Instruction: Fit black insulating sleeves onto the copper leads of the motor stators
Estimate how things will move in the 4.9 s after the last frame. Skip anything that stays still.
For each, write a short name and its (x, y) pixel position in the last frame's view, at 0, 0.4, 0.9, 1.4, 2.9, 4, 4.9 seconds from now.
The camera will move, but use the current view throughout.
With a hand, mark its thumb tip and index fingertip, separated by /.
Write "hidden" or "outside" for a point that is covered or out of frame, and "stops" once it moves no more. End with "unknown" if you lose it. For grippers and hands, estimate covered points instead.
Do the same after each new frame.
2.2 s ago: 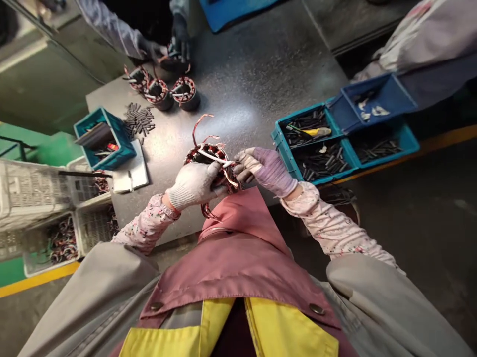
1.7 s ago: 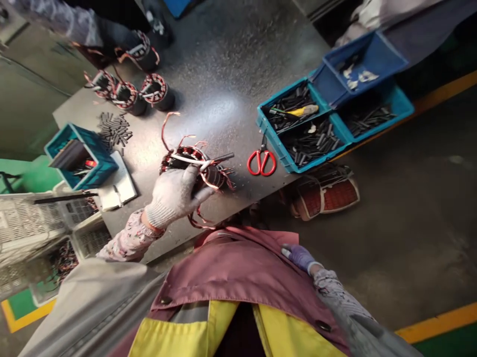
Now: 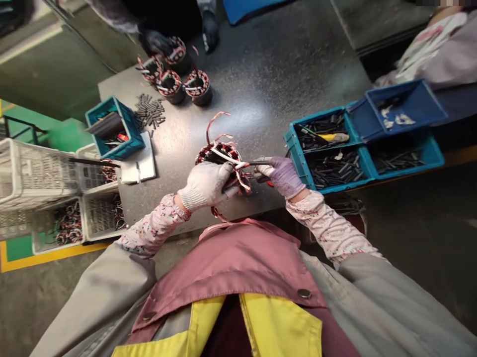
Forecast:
copper-wound motor stator: (219, 165) (216, 164) (207, 165) (211, 168) (207, 167) (207, 166) (196, 172)
black insulating sleeve: (246, 165) (242, 167) (238, 170) (247, 167) (238, 168) (238, 170) (212, 184)
black insulating sleeve: (259, 163) (256, 164) (238, 171) (247, 171) (238, 170) (238, 172) (212, 185)
left hand: (236, 186)/(230, 169) (234, 187)/(230, 171) (224, 188)/(218, 175) (228, 189)/(220, 175) (224, 188)/(217, 174) (221, 192)/(214, 176) (208, 197)/(202, 180)
right hand: (250, 164)/(254, 166) (251, 168)/(245, 165) (311, 175)/(310, 173) (301, 163)/(297, 166) (307, 177)/(312, 181) (242, 181)/(241, 181) (237, 185)/(232, 185)

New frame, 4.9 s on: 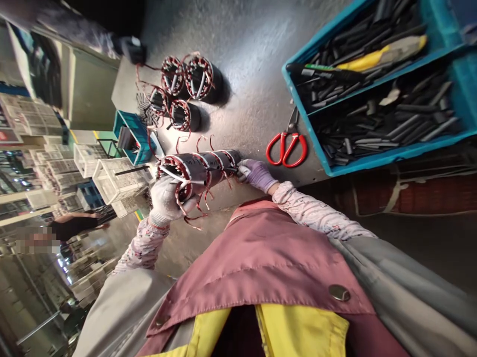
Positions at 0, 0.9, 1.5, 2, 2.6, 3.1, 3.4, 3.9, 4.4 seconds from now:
copper-wound motor stator: (177, 177) (180, 177) (180, 172) (178, 177) (164, 185) (169, 187) (173, 185) (167, 187) (175, 189)
black insulating sleeve: (198, 182) (207, 186) (221, 162) (227, 156) (225, 155) hidden hidden hidden hidden
black insulating sleeve: (198, 183) (207, 187) (222, 164) (227, 159) (220, 160) hidden hidden hidden hidden
left hand: (194, 196)/(186, 182) (200, 200)/(190, 182) (210, 193)/(200, 171) (209, 185)/(207, 165) (206, 187)/(203, 163) (186, 152)/(194, 134) (159, 156)/(167, 147) (166, 162)/(173, 157) (192, 163)/(188, 166)
right hand: (239, 169)/(235, 169) (249, 163)/(249, 163) (252, 174)/(251, 171) (244, 159)/(243, 165) (277, 163)/(276, 166) (197, 155)/(197, 142) (201, 159)/(199, 151) (199, 166)/(194, 159) (211, 179)/(201, 167)

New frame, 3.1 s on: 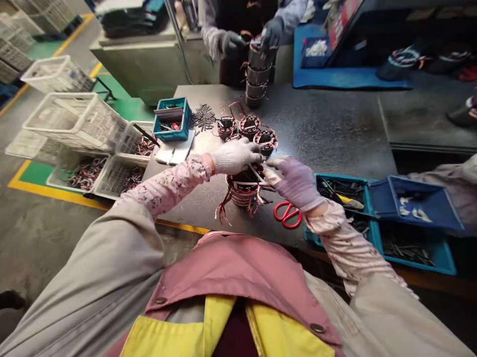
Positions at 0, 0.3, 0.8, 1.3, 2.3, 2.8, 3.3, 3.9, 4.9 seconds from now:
copper-wound motor stator: (246, 177) (243, 177) (244, 176) (244, 181) (247, 176) (246, 181) (242, 169) (195, 179) (200, 178)
copper-wound motor stator: (245, 194) (245, 194) (245, 194) (245, 194) (245, 194) (245, 194) (247, 193) (248, 192) (242, 185)
left hand: (248, 165)/(261, 161) (235, 152)/(240, 152) (235, 159)/(238, 160) (247, 174)/(237, 174) (230, 186)/(230, 184) (253, 180)/(252, 181) (247, 203)/(246, 199) (212, 189)/(211, 189) (234, 199)/(236, 197)
right hand: (266, 174)/(265, 167) (255, 177)/(252, 171) (254, 181)/(246, 173) (249, 195)/(244, 182) (252, 195)/(246, 183) (255, 196)/(250, 182) (257, 134)/(247, 138) (250, 175)/(251, 177) (244, 200)/(243, 187)

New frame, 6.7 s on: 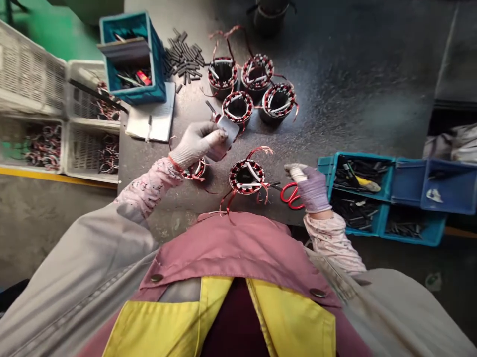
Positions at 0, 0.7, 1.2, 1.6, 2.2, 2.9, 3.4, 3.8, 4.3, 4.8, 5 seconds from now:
copper-wound motor stator: (226, 129) (216, 146) stops
left hand: (227, 133)/(226, 141) (254, 198)/(255, 194) (250, 198)/(254, 196) (249, 183)/(252, 182) (238, 180)/(239, 177) (246, 178)/(240, 174) (232, 176)/(231, 171) (227, 181)/(226, 182) (242, 156)/(239, 156) (240, 166)/(241, 163) (241, 165)/(242, 163)
right hand: (291, 165)/(286, 166) (270, 189)/(269, 185) (265, 194)/(267, 198) (265, 184)/(268, 192) (249, 191)/(246, 183) (244, 189)/(241, 181) (245, 189)/(241, 180) (243, 190)/(240, 182) (246, 179)/(248, 168) (239, 183)/(236, 181) (244, 177)/(244, 174)

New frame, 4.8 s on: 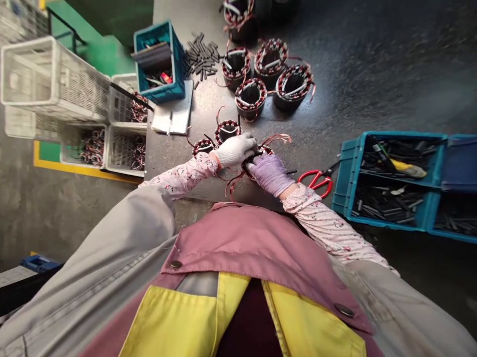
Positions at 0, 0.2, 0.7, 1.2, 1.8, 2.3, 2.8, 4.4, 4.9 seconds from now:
copper-wound motor stator: (257, 162) (256, 163) (261, 164) (254, 161) (255, 161) (254, 161) (253, 164) (305, 128) (273, 128)
left hand: (252, 152)/(254, 150) (253, 151)/(255, 150) (251, 169)/(252, 170) unknown
right hand: (252, 168)/(249, 169) (256, 163)/(257, 161) (258, 178)/(264, 171) (255, 174)/(254, 171) (262, 156)/(263, 151) (262, 159)/(263, 151) (261, 159)/(263, 150) (291, 152)/(295, 142) (286, 161)/(282, 153)

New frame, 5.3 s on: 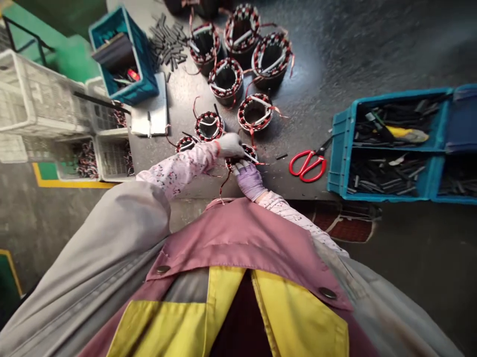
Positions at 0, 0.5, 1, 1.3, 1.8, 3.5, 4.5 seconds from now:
left hand: (245, 158)/(245, 160) (234, 166)/(232, 167) (234, 176)/(238, 172) (234, 172)/(235, 170) (234, 172)/(234, 170) (234, 170)/(236, 166) (215, 163)/(211, 168)
right hand: (237, 171)/(229, 166) (248, 179)/(248, 174) (256, 169)/(254, 173) (258, 168)/(259, 170) (252, 167)/(254, 167) (239, 177)/(240, 166) unknown

